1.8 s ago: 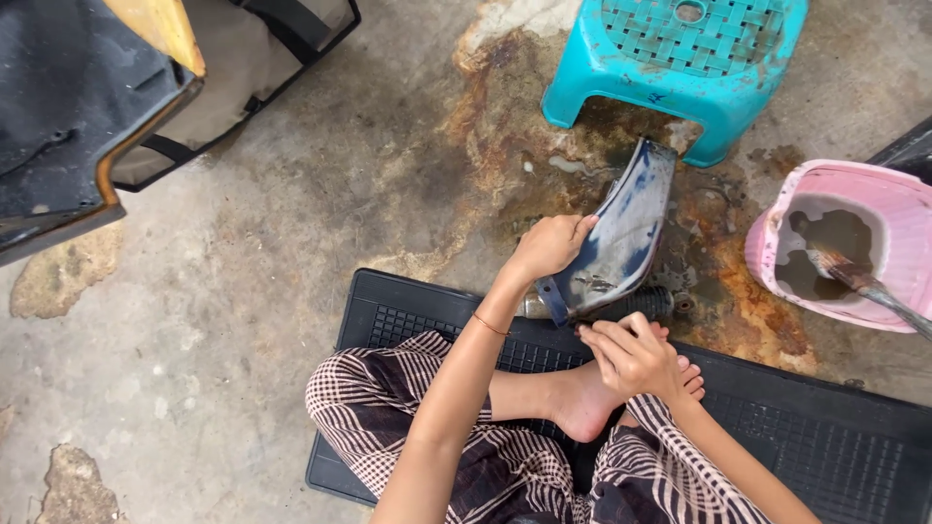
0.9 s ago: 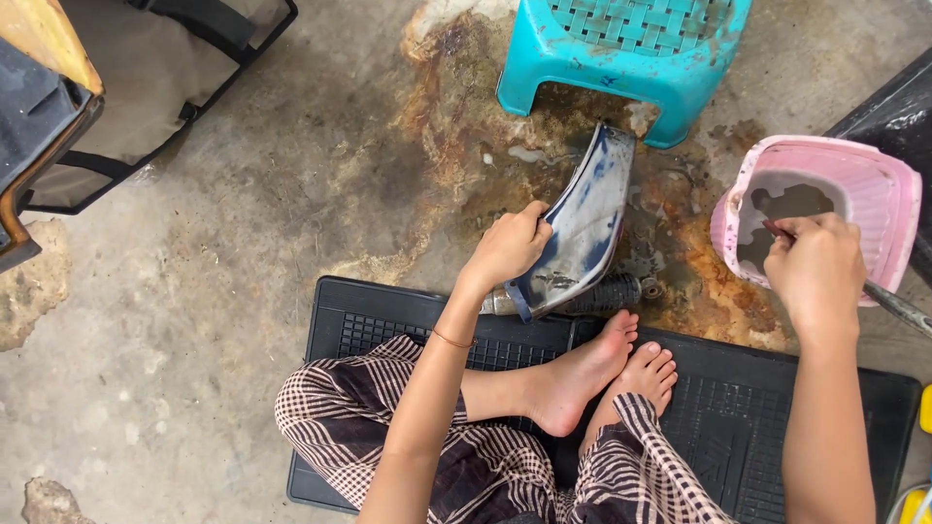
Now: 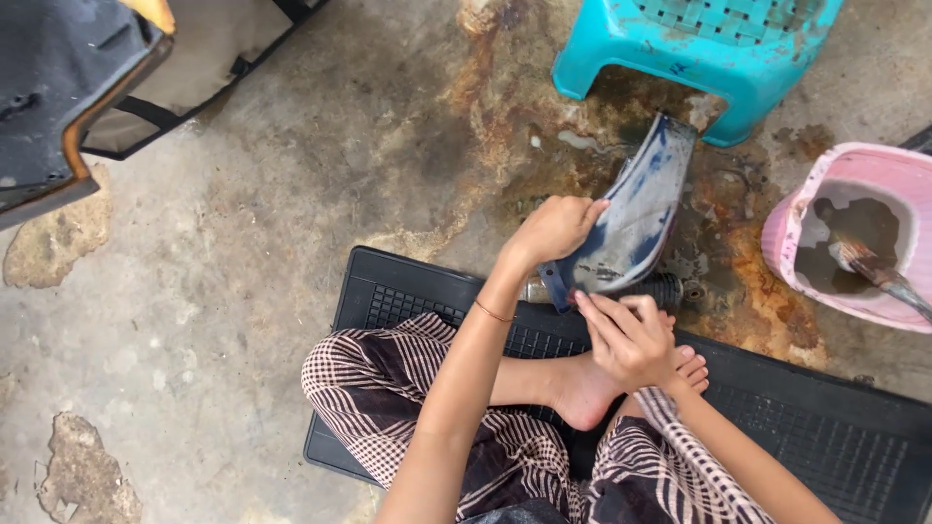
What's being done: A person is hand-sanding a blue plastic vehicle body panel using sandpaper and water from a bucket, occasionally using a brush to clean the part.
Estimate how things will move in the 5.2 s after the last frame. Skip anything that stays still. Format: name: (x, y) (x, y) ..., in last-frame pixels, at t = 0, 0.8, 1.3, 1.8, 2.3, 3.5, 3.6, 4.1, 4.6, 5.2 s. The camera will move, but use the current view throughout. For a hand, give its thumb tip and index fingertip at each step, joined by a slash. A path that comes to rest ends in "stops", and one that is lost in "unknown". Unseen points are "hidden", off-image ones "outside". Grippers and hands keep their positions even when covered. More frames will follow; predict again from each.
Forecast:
folded reddish-brown sandpaper: (580, 298) (571, 289) (574, 297) (569, 304) (724, 194) (639, 246) (594, 293) (584, 280) stops
right hand: (593, 299)/(580, 289) (581, 302)/(566, 286) (583, 305)/(568, 296) (580, 315)/(566, 309) (748, 172)/(722, 162) (639, 244)/(626, 236) (605, 297)/(582, 290) (592, 291)/(579, 279) (590, 287)/(572, 275) (588, 283)/(593, 297)

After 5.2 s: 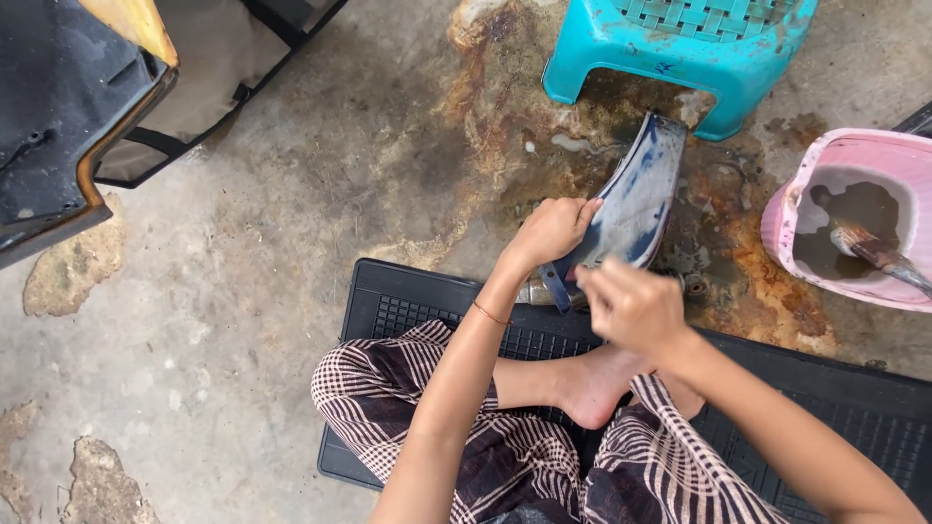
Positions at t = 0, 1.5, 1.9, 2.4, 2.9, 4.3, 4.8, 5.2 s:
folded reddish-brown sandpaper: (577, 274) (584, 260) (583, 263) (579, 270) (576, 275) (573, 270) (573, 271) (579, 254)
right hand: (586, 278)/(592, 292) (594, 269)/(583, 266) (600, 265)/(587, 260) (591, 274)/(582, 275) (582, 285)/(579, 286) (575, 275)/(576, 279) (575, 279)/(576, 285) (582, 258)/(582, 260)

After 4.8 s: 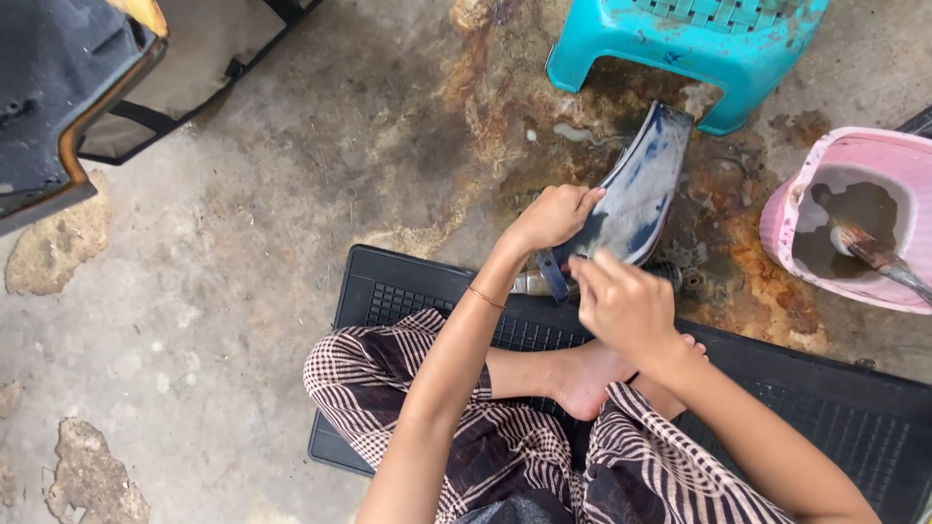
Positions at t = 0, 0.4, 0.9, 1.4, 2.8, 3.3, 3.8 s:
blue plastic vehicle body panel: (628, 204) (628, 204) (626, 207) (630, 203) (630, 203) (629, 211) (598, 200)
folded reddish-brown sandpaper: (575, 265) (582, 247) (570, 268) (581, 245) (568, 264) (628, 319) (692, 288)
left hand: (599, 190)/(581, 220) (597, 188)/(581, 221) (595, 193)/(580, 223) (601, 192)/(584, 221) (604, 190)/(587, 217) (596, 190)/(588, 218) (557, 209)/(570, 237)
right hand: (577, 272)/(577, 279) (584, 251)/(584, 254) (570, 277)/(566, 273) (580, 250)/(580, 248) (571, 266)/(565, 265) (637, 325)/(628, 312) (697, 293)/(699, 277)

